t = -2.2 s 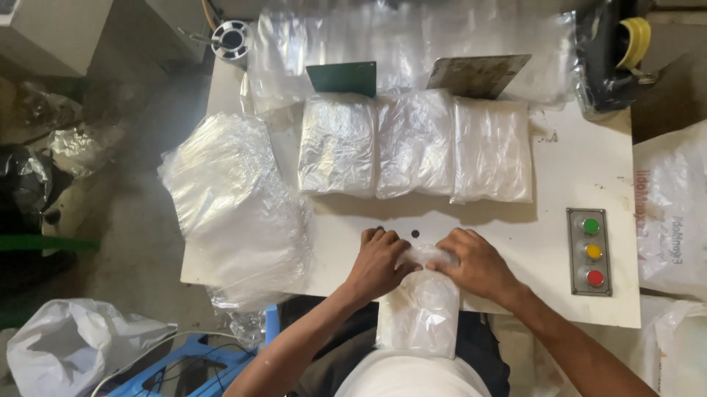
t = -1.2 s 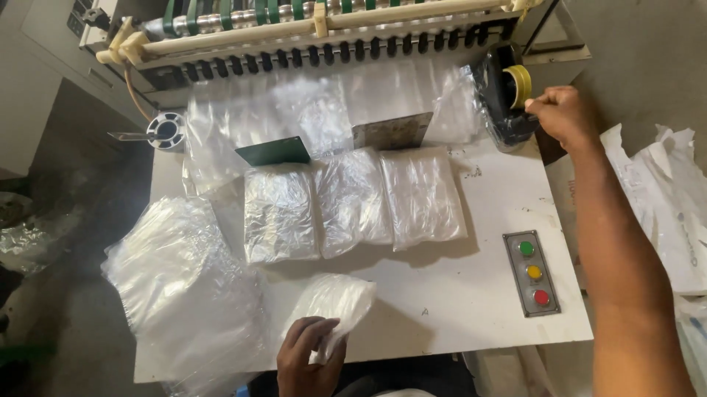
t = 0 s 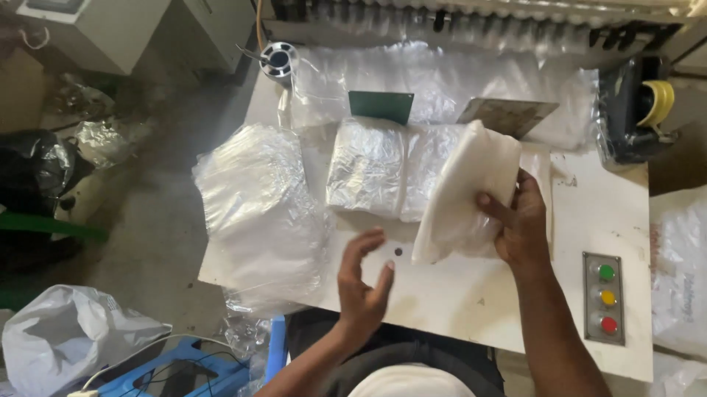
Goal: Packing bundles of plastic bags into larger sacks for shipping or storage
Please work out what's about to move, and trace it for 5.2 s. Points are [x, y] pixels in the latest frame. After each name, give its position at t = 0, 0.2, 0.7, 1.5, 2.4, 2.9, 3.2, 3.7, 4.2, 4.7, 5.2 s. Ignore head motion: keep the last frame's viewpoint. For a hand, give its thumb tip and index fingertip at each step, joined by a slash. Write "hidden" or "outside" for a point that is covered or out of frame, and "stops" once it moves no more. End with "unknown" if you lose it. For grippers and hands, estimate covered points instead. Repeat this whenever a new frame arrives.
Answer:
wrapped pack of folded plastic bags: [468, 193] [444, 171] stops
bundle of clear plastic bags: [359, 77] [359, 77] [363, 73] [286, 47] [437, 204] [425, 276] [418, 293] [417, 299] [432, 295] [466, 301] [477, 319]
bundle of clear plastic bags: [519, 86] [519, 86] [525, 85] [595, 114] [589, 219] stops
clear plastic wrapper bag: hidden hidden hidden hidden hidden hidden hidden hidden [260, 218] [345, 234] [432, 283]
left hand: [390, 263]/[383, 239] [335, 170]/[312, 165] [291, 76]/[307, 100] [306, 76]/[287, 68] [397, 263]/[389, 240] [385, 299]/[384, 300] [391, 270]/[387, 261] [393, 286]/[398, 274] [277, 256]/[265, 258] [357, 274]/[365, 268] [370, 278]/[406, 282]
right hand: [477, 199]/[504, 170] [462, 171]/[511, 136] [587, 129]/[598, 152] [599, 127]/[648, 137] [454, 256]/[461, 230] [460, 327]/[461, 300] [427, 328]/[431, 287] [429, 318]/[427, 301] [433, 310]/[428, 286] [474, 309]/[475, 291] [497, 368]/[488, 323]

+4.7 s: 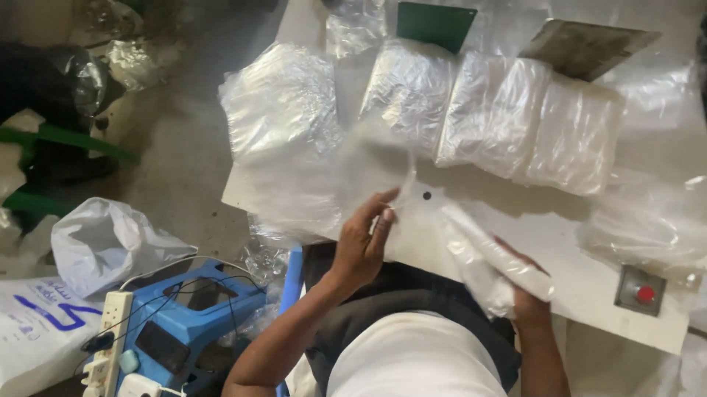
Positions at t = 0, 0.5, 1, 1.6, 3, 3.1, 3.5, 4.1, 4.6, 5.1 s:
bundle of clear plastic bags: [492, 259] [508, 275] [535, 273] [453, 248] [430, 238] [428, 242] [451, 225] [445, 234] stops
bundle of clear plastic bags: [657, 193] [657, 193] [657, 193] [657, 193] [657, 193] [657, 193] [657, 193] [657, 193] [652, 193] [590, 305]
clear plastic wrapper bag: [378, 171] [462, 235] [441, 224] [456, 231] [440, 246] [438, 247] [461, 225] [471, 241] stops
left hand: [387, 214]/[394, 209] [396, 223]/[434, 231] [414, 216]/[412, 219] [414, 232]/[422, 213] [442, 248]/[451, 219] [432, 233]/[437, 201] [433, 218]/[436, 188] [411, 225]/[407, 195] [401, 236]/[401, 217] [559, 312]/[534, 247]
right hand: [501, 267]/[505, 250] [522, 324]/[519, 280] [541, 289]/[550, 270] [456, 276]/[450, 251] [472, 213]/[442, 211] [472, 216]/[445, 212] [522, 229]/[516, 206] [508, 255]/[519, 222] [653, 169]/outside [577, 252]/[592, 220]

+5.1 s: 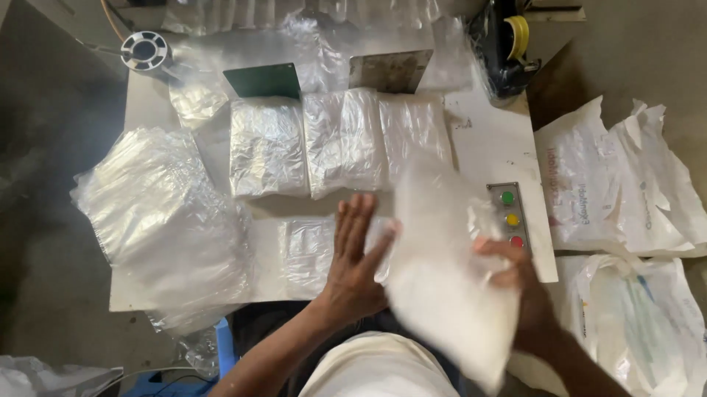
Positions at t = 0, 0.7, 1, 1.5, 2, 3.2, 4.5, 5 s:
bundle of clear plastic bags: [453, 270] [362, 364] [358, 368] [345, 257] [350, 259] [347, 271] [389, 279] [397, 262]
clear plastic wrapper bag: hidden hidden hidden hidden hidden [174, 253] [338, 253] [310, 246]
left hand: [422, 288]/[373, 244] [311, 344]/[307, 341] [350, 337]/[380, 338] [303, 275]/[305, 264] [332, 258]/[317, 225] [233, 270]/[224, 266] [294, 256]/[288, 247] [287, 260]/[282, 250]
right hand: [422, 232]/[429, 200] [360, 363]/[328, 355] [429, 380]/[344, 340] [370, 291]/[357, 261] [281, 279]/[277, 244] [355, 280]/[344, 259] [406, 303]/[385, 275] [421, 274]/[418, 265]

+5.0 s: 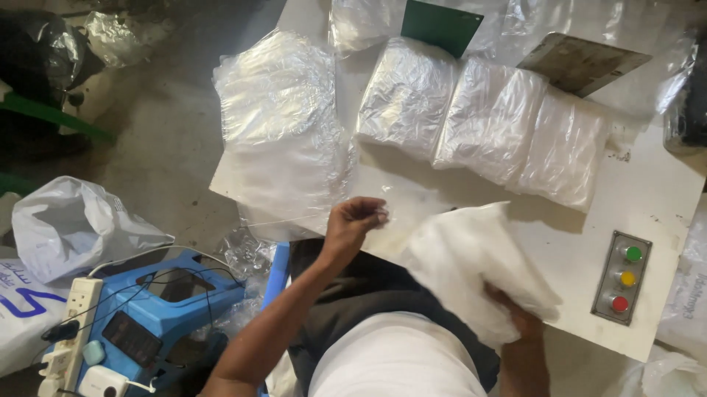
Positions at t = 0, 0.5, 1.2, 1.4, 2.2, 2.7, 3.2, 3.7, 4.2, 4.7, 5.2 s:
bundle of clear plastic bags: [481, 268] [451, 249] [449, 239] [429, 226] [481, 242] [460, 244] [436, 271] [431, 286] [438, 261] [450, 215] [436, 211]
clear plastic wrapper bag: [414, 215] [406, 229] [425, 210] [423, 219] [492, 244] [466, 245] [436, 268] [432, 282] [438, 261] [450, 215] [436, 211]
left hand: [387, 218]/[385, 207] [380, 233]/[387, 223] [431, 250]/[432, 249] [473, 291]/[474, 287] [423, 246]/[432, 215] [437, 246]/[446, 219] [447, 236]/[451, 214] [440, 239]/[446, 228] [443, 239]/[435, 236] [441, 241]/[443, 233] [463, 245]/[464, 243]
right hand: [505, 291]/[506, 281] [439, 273]/[431, 249] [447, 271]/[458, 246] [467, 261]/[476, 259] [446, 238]/[444, 202] [467, 238]/[493, 212] [467, 228]/[470, 222] [456, 249]/[458, 239] [606, 211]/[594, 213] outside [560, 207]/[553, 212]

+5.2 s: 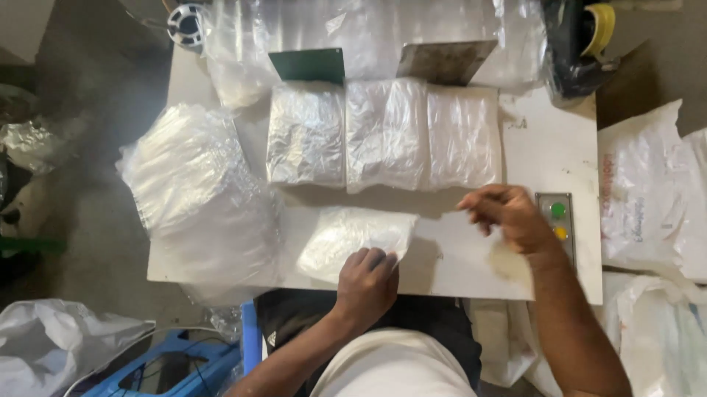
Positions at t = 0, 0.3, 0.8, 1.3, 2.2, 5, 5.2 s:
bundle of clear plastic bags: [356, 240] [372, 267] [491, 200] [470, 139] [466, 131] stops
clear plastic wrapper bag: [356, 240] [372, 267] [491, 200] [470, 139] [466, 131] stops
bundle of clear plastic bags: [282, 33] [282, 33] [282, 33] [282, 33] [282, 33] [379, 274] [376, 268]
left hand: [393, 263]/[393, 261] [400, 278]/[399, 274] [426, 276]/[429, 253] [412, 194]/[407, 133] [416, 145]/[402, 105] [347, 274]/[348, 260] [330, 267]/[334, 276]
right hand: [471, 197]/[469, 201] [407, 255]/[402, 281] [506, 211]/[513, 172] [439, 198]/[446, 115] [440, 193]/[427, 128] [422, 255]/[412, 237] [418, 296]/[412, 287]

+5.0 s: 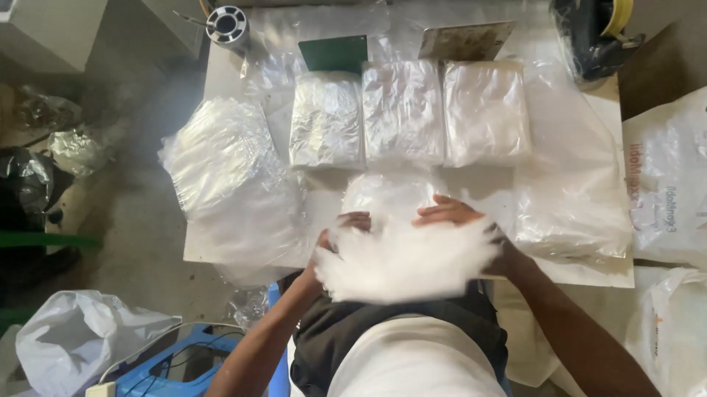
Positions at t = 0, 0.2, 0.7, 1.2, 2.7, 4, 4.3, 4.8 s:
bundle of clear plastic bags: [403, 243] [399, 245] [388, 226] [401, 248] [413, 247] [377, 230] [415, 228] [400, 226]
clear plastic wrapper bag: hidden hidden hidden hidden [376, 229] [356, 221] [412, 224] [392, 221]
left hand: [373, 241]/[374, 229] [354, 244]/[358, 253] [356, 207]/[342, 194] [391, 240]/[385, 226] [338, 245]/[334, 238] [401, 253]/[403, 247] [415, 288]/[424, 277] [425, 271]/[427, 270]
right hand: [444, 227]/[434, 211] [441, 275]/[434, 267] [402, 261]/[390, 228] [409, 259]/[417, 235] [449, 273]/[424, 245] [396, 250]/[392, 231] [441, 237]/[423, 236] [431, 267]/[434, 248]

